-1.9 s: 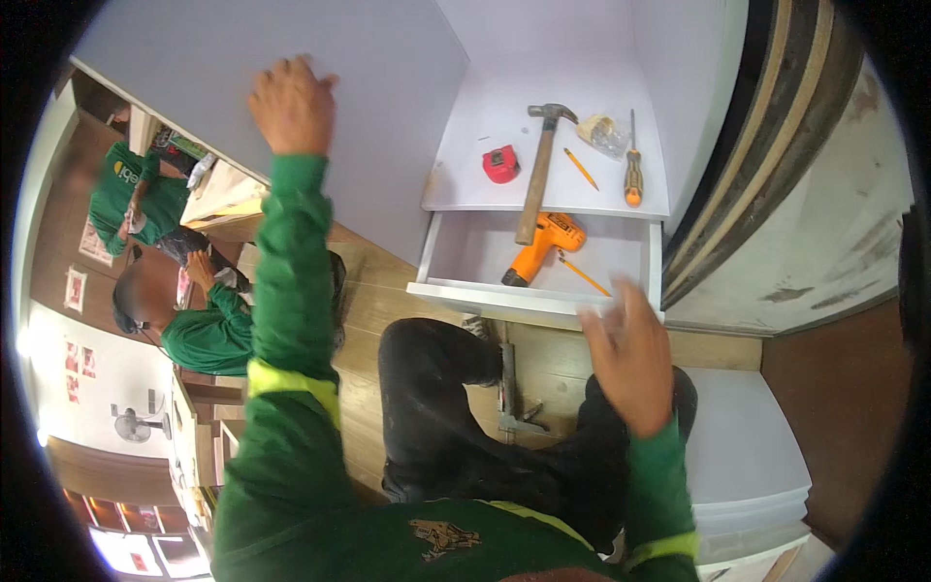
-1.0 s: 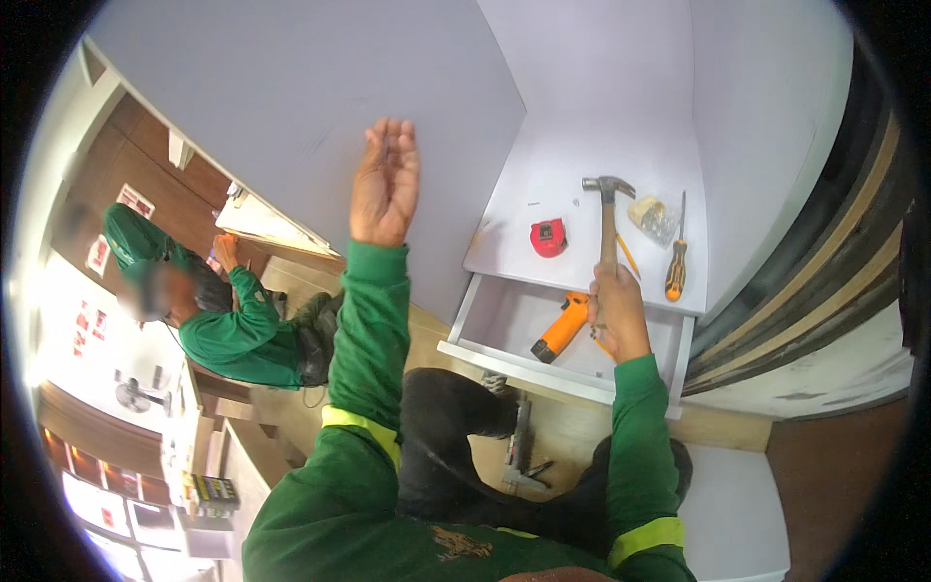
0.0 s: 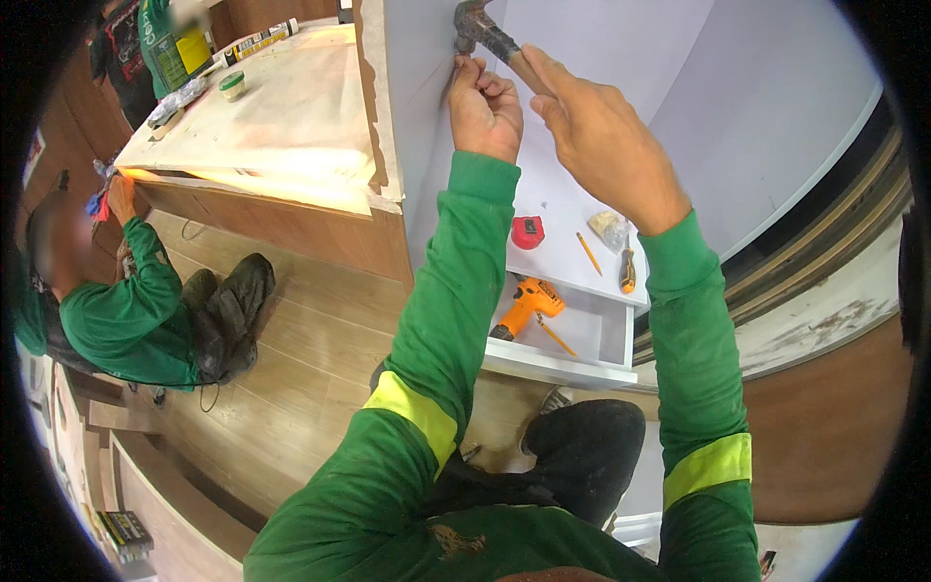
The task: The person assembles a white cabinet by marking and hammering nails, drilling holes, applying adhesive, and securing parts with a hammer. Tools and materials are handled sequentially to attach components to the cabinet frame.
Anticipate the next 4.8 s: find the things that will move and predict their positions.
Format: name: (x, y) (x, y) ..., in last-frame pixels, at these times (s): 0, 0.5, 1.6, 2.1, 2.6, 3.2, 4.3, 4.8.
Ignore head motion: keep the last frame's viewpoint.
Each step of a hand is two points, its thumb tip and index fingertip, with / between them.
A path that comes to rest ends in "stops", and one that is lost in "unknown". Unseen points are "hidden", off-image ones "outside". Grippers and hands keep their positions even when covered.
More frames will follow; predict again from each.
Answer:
claw hammer with wooden handle: (532, 76) (540, 73) (598, 309) (567, 291) (572, 291) (574, 299) stops
short yellow pencil: (589, 253) (589, 253) (589, 253) (589, 253) (589, 253) (589, 253) (757, 141) (756, 148)
small shelf support pin: (460, 58) (456, 53) hidden (429, 43) hidden hidden hidden hidden
left hand: (459, 57)/(465, 58) (456, 54)/(463, 54) (449, 43)/(436, 32) (498, 177)/(501, 167) (484, 192)/(483, 188) (530, 260)/(541, 242) (556, 308)/(576, 285) (555, 297)/(574, 276)
right hand: (544, 100)/(535, 48) (551, 104)/(544, 56) (584, 302)/(588, 295) (555, 286)/(570, 283) (564, 290)/(577, 288) (605, 264)/(614, 263) (760, 145)/(770, 154) (762, 155)/(776, 160)

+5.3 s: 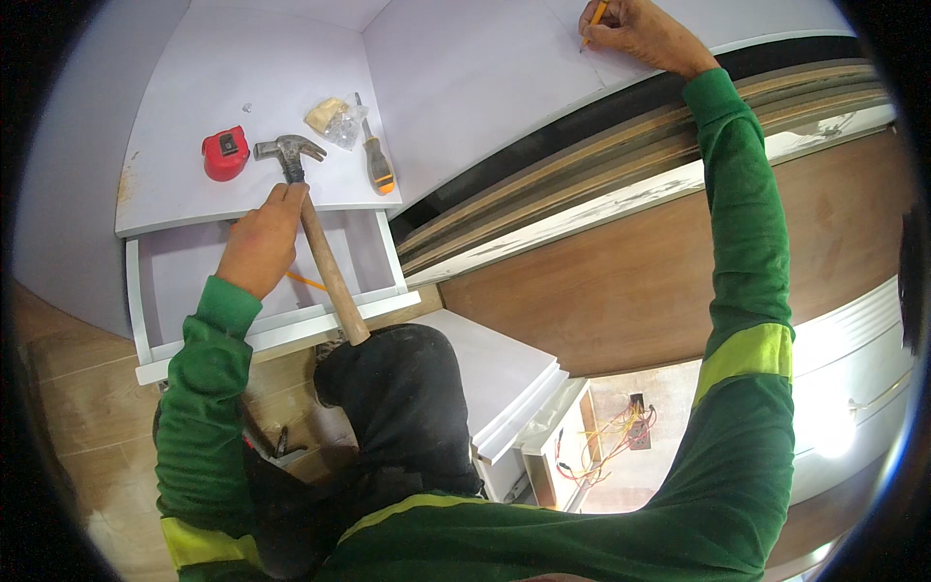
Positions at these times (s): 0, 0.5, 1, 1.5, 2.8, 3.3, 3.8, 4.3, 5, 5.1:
claw hammer with wooden handle: (313, 230) (313, 230) (313, 230) (313, 230) (331, 229) (548, 331) (661, 339) (729, 273) (754, 236) (755, 211)
short yellow pencil: (594, 22) (597, 21) (597, 19) (598, 21) (303, 83) stops
thin metal nail: hidden hidden hidden hidden (224, 162) (386, 79) (532, 47) (534, 51) stops
left hand: (283, 227)/(300, 192) (284, 226)/(298, 188) (284, 226)/(294, 188) (286, 227)/(291, 191) (253, 159)/(246, 151) (454, 87)/(446, 73) (555, 44)/(548, 41) (560, 46)/(547, 44) (565, 49)/(556, 48) (567, 51)/(559, 50)
right hand: (591, 31)/(612, 37) (592, 31)/(613, 36) (592, 30)/(615, 37) (593, 29)/(607, 37) (315, 252)/(316, 249) (519, 374)/(522, 362) (625, 376)/(632, 367) (689, 317)/(701, 298) (722, 277)/(728, 249) (738, 258)/(746, 221)

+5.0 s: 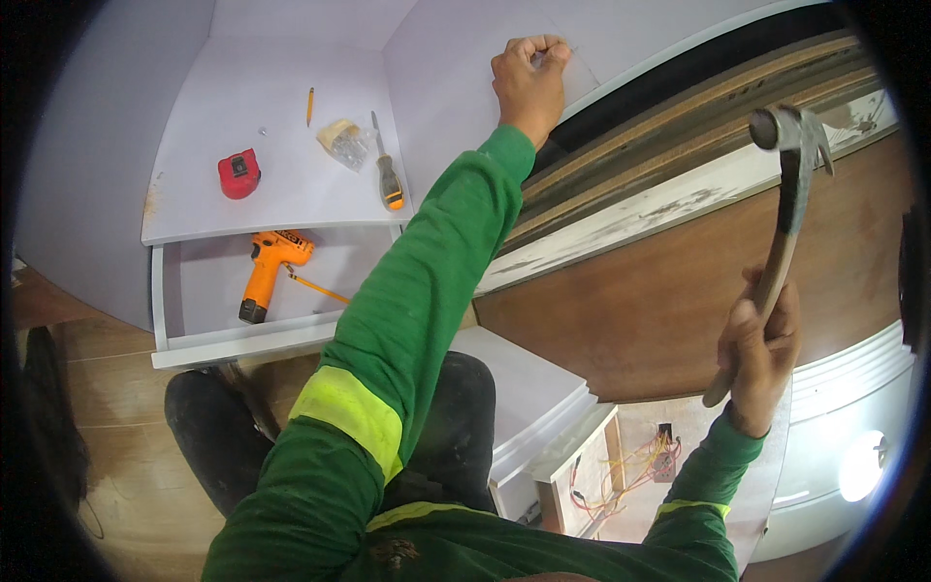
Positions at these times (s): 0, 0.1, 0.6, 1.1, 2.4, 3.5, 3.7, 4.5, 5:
claw hammer with wooden handle: (781, 247) (781, 216) (651, 37) (647, 34) (732, 112) (464, 399) (468, 396) (357, 200) (366, 204)
orange cordless drill: (272, 259) (272, 259) (272, 259) (272, 259) (272, 259) (272, 259) (272, 259) (272, 259) (313, 253)
thin metal nail: (537, 55) (539, 56) (539, 54) (539, 55) (197, 126) stops
left hand: (564, 50)/(557, 50) (566, 52)/(560, 52) (567, 50)/(560, 50) (567, 51)/(561, 53) (545, 54)/(539, 46) (527, 33)/(520, 33) (451, 18)/(444, 30) (266, 276)/(237, 267) (246, 278)/(235, 231)
right hand: (742, 299)/(752, 264) (760, 275)/(771, 229) (691, 64)/(636, 7) (697, 66)/(638, 9) (737, 186)/(736, 117) (454, 415)/(451, 384) (460, 414)/(458, 384) (352, 222)/(364, 213) (349, 215)/(372, 210)

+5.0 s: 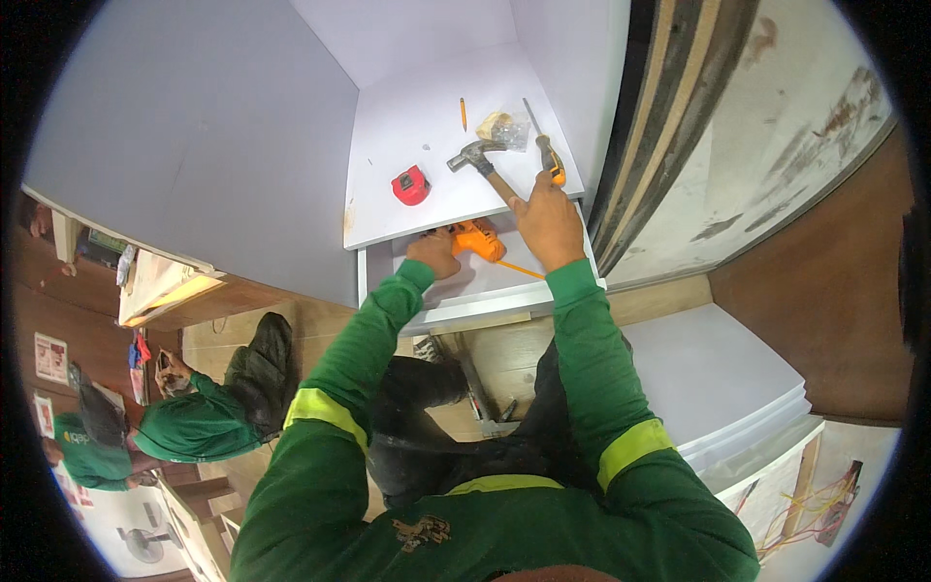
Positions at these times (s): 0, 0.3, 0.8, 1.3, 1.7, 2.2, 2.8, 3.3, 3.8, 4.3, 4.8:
orange cordless drill: (471, 239) (459, 268) (203, 211) (386, 47) (407, 39) (407, 41) (408, 40) (389, 29) (385, 22) (380, 17) (388, 23)
left hand: (453, 265)/(440, 228) (421, 298)/(422, 248) (349, 300)/(368, 202) (403, 51)/(438, 34) (432, 41)/(455, 32) (431, 49)/(459, 36) (430, 45)/(451, 34) (435, 35)/(443, 18) (432, 25)/(433, 29) (428, 28)/(430, 24) (434, 29)/(438, 32)
right hand: (517, 199)/(543, 190) (522, 199)/(546, 186) (531, 184)/(542, 175) (517, 184)/(528, 175) (526, 171)/(536, 166) (524, 172)/(535, 165) (523, 173)/(536, 164) stops

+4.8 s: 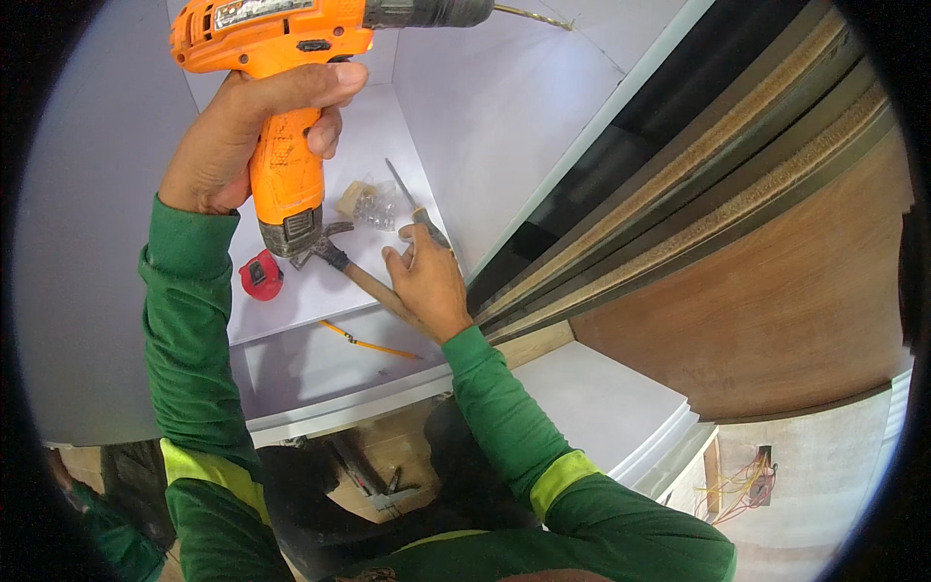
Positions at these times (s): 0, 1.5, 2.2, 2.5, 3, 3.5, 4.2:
orange cordless drill: (284, 52) (285, 53) (285, 52) (284, 51) (285, 50) (289, 54) (221, 69)
left hand: (351, 78)/(347, 79) (354, 81)/(353, 59) (354, 82)/(352, 65) (353, 79)/(349, 65) (353, 78)/(348, 68) (354, 80)/(351, 63) (257, 90)/(279, 67)

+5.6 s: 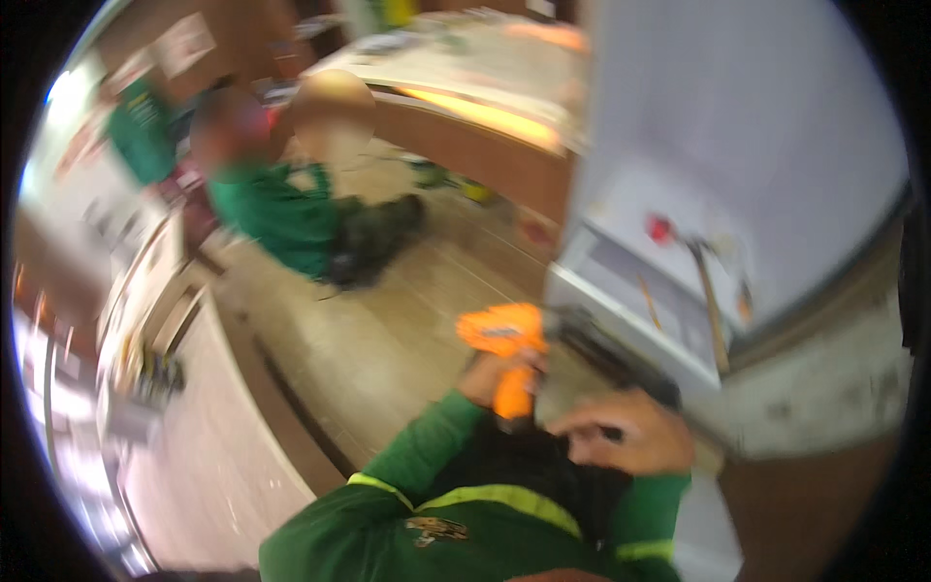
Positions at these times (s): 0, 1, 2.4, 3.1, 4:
orange cordless drill: (509, 342) (517, 323) (773, 169) (782, 159) (783, 156)
left hand: (529, 353)/(540, 351) (517, 323)/(537, 320) (783, 175)/(782, 181) (791, 170)/(788, 172) (794, 173)/(787, 169)
right hand: (572, 458)/(562, 429) (662, 409)/(653, 408) (678, 270)/(674, 268) stops

